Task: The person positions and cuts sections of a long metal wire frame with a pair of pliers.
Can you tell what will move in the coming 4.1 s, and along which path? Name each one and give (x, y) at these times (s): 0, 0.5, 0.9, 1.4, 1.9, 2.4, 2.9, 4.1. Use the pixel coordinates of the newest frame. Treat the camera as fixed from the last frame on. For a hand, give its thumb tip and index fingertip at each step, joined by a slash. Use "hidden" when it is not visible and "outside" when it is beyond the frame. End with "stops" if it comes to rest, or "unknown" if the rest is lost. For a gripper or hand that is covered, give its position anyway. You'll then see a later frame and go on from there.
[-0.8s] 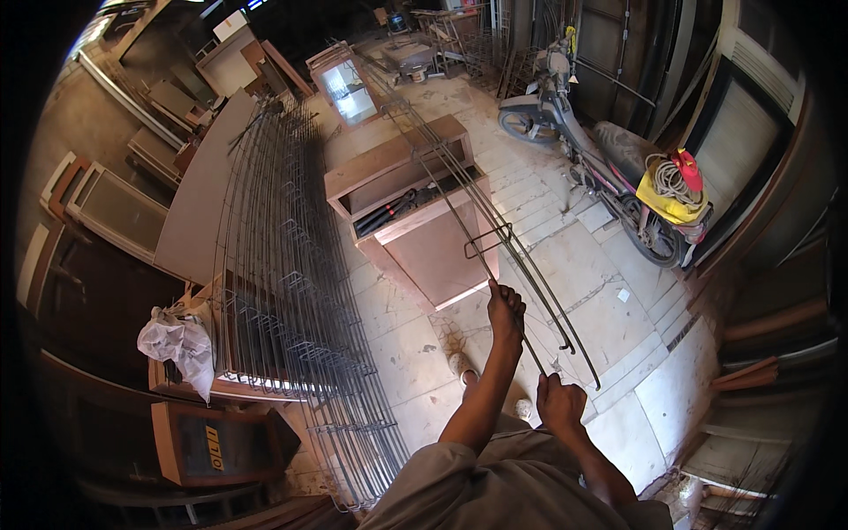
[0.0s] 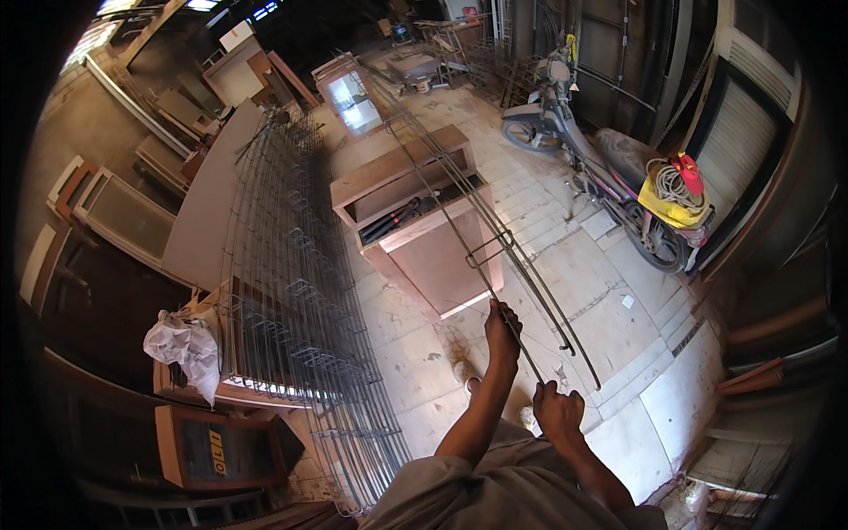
left hand: (490, 300)/(505, 310) (507, 318)/(517, 321) (512, 332)/(521, 333) (514, 331)/(524, 331) (513, 331)/(522, 331) (511, 331)/(521, 334) (497, 298)/(499, 313) (507, 343)/(501, 355)
right hand: (538, 389)/(548, 396) (540, 387)/(549, 394) (537, 386)/(545, 395) (541, 385)/(547, 397) (538, 386)/(544, 397) (534, 389)/(543, 396) (534, 394)/(546, 401) (623, 340)/(624, 343)

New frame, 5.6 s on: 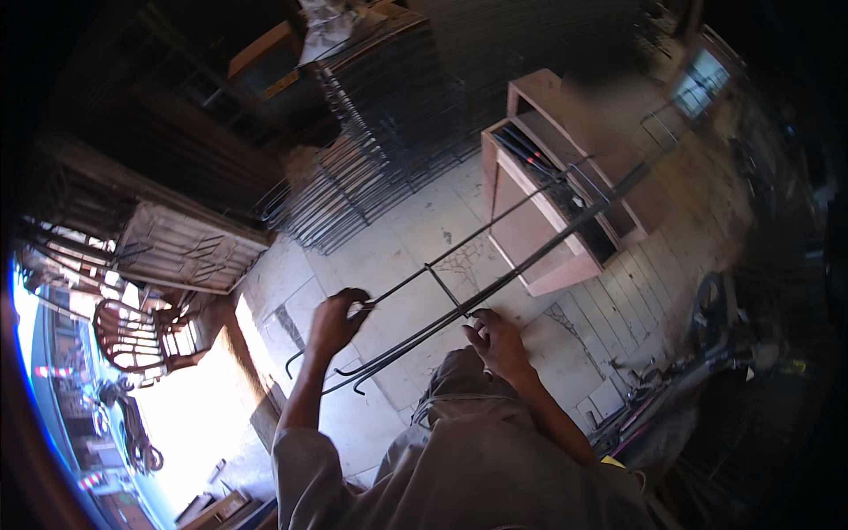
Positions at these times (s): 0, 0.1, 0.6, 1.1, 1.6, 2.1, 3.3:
long metal rebar frame: (563, 236) (553, 238) (563, 242) (602, 213) stops
left hand: (370, 308)/(367, 299) (383, 309)/(377, 304) (387, 303)/(386, 300) (405, 254)/(397, 256) (560, 150)/(553, 133) (641, 125)/(638, 118) (730, 87)/(726, 86)
right hand: (468, 330)/(477, 320) (459, 329)/(467, 319) (489, 341)/(489, 324) (672, 248)/(664, 259) (694, 177)/(691, 178) (718, 231)/(714, 232) (749, 170)/(746, 173)

